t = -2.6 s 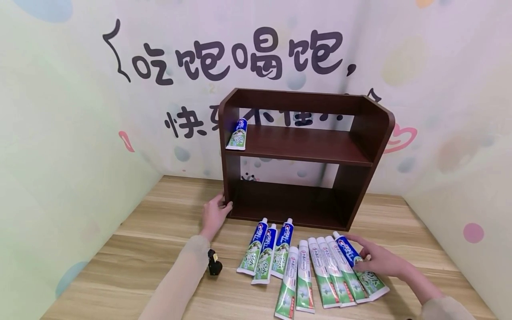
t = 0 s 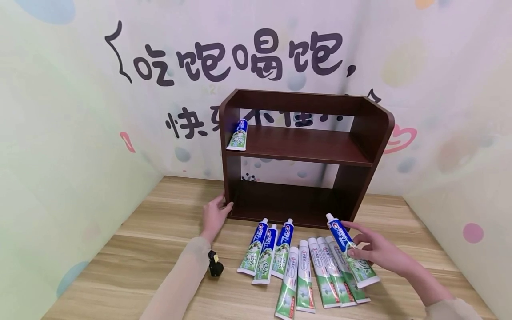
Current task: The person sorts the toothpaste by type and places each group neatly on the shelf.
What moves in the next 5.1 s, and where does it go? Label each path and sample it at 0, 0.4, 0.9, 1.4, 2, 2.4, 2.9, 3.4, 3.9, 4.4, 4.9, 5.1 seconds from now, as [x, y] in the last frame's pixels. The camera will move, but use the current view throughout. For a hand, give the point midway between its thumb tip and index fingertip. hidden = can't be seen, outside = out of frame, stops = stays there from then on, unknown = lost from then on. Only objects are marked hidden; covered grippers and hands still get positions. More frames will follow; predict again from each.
blue and green toothpaste tube: [351, 252] [342, 243] [330, 231] [317, 212] [302, 178] [295, 157] [287, 137] [280, 126] [278, 124] [277, 129] stops
right hand: [344, 236] [336, 229] [326, 217] [314, 198] [300, 168] [293, 148] [287, 129] [281, 119] [278, 118] [275, 125] [273, 128] [272, 129]

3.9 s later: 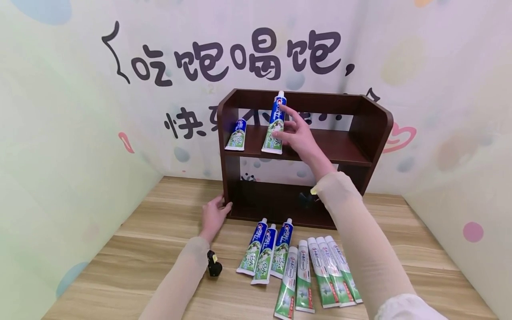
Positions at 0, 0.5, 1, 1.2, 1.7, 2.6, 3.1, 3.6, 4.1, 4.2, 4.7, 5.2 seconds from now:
blue and green toothpaste tube: [276, 124] [275, 128] [275, 130] [274, 130] [269, 133] [268, 135] stops
right hand: [276, 118] [273, 125] [271, 128] [270, 129] [266, 130] [265, 134] [265, 135] stops

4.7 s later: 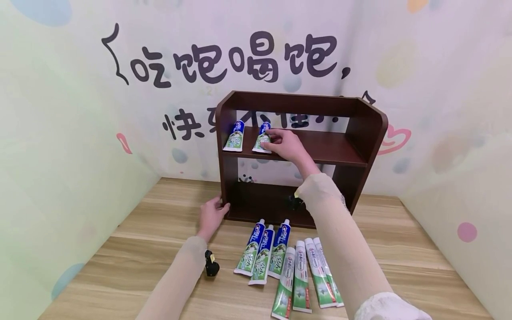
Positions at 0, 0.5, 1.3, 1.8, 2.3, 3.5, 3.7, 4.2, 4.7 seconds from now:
right hand: [263, 138] [262, 139] [261, 140] [261, 141] [261, 141] [264, 136] [269, 133] [275, 149] [273, 174]

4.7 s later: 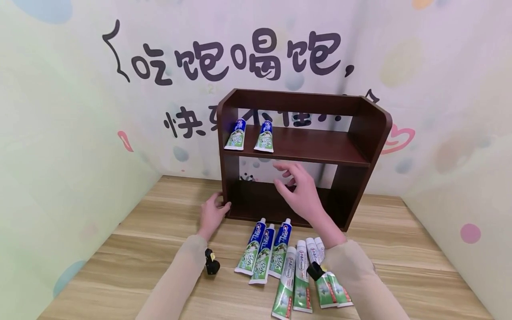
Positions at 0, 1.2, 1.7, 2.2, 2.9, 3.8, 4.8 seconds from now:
right hand: [274, 173] [287, 208] [286, 216] [285, 221] [284, 226] [279, 231] [275, 227]

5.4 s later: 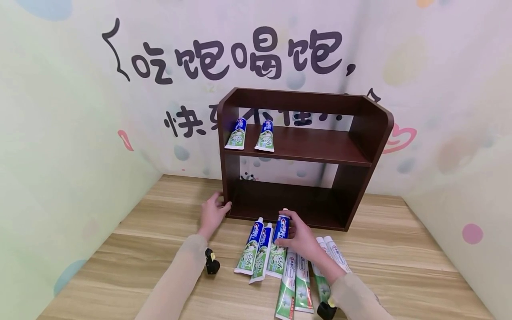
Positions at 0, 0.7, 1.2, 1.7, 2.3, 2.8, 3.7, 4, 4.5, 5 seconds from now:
blue and green toothpaste tube: [279, 244] [279, 245] [279, 244] [280, 242] [282, 234] [283, 233] [284, 227] [284, 227] [283, 219] [287, 212]
right hand: [276, 225] [279, 228] [280, 227] [283, 225] [286, 220] [286, 220] [286, 221] [287, 220] [286, 215] [290, 210]

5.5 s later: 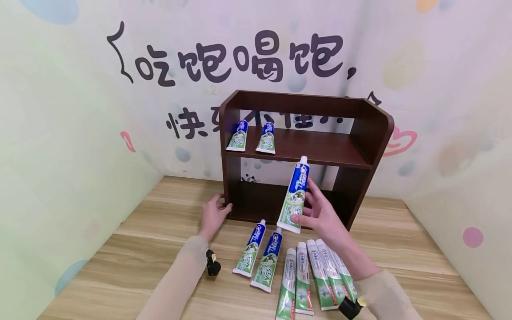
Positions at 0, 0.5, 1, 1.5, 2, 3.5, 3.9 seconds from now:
blue and green toothpaste tube: [295, 196] [302, 174] [307, 149] [305, 131] [302, 124] [294, 134] [293, 134]
right hand: [298, 195] [304, 175] [309, 148] [307, 131] [304, 124] [296, 136] [296, 136]

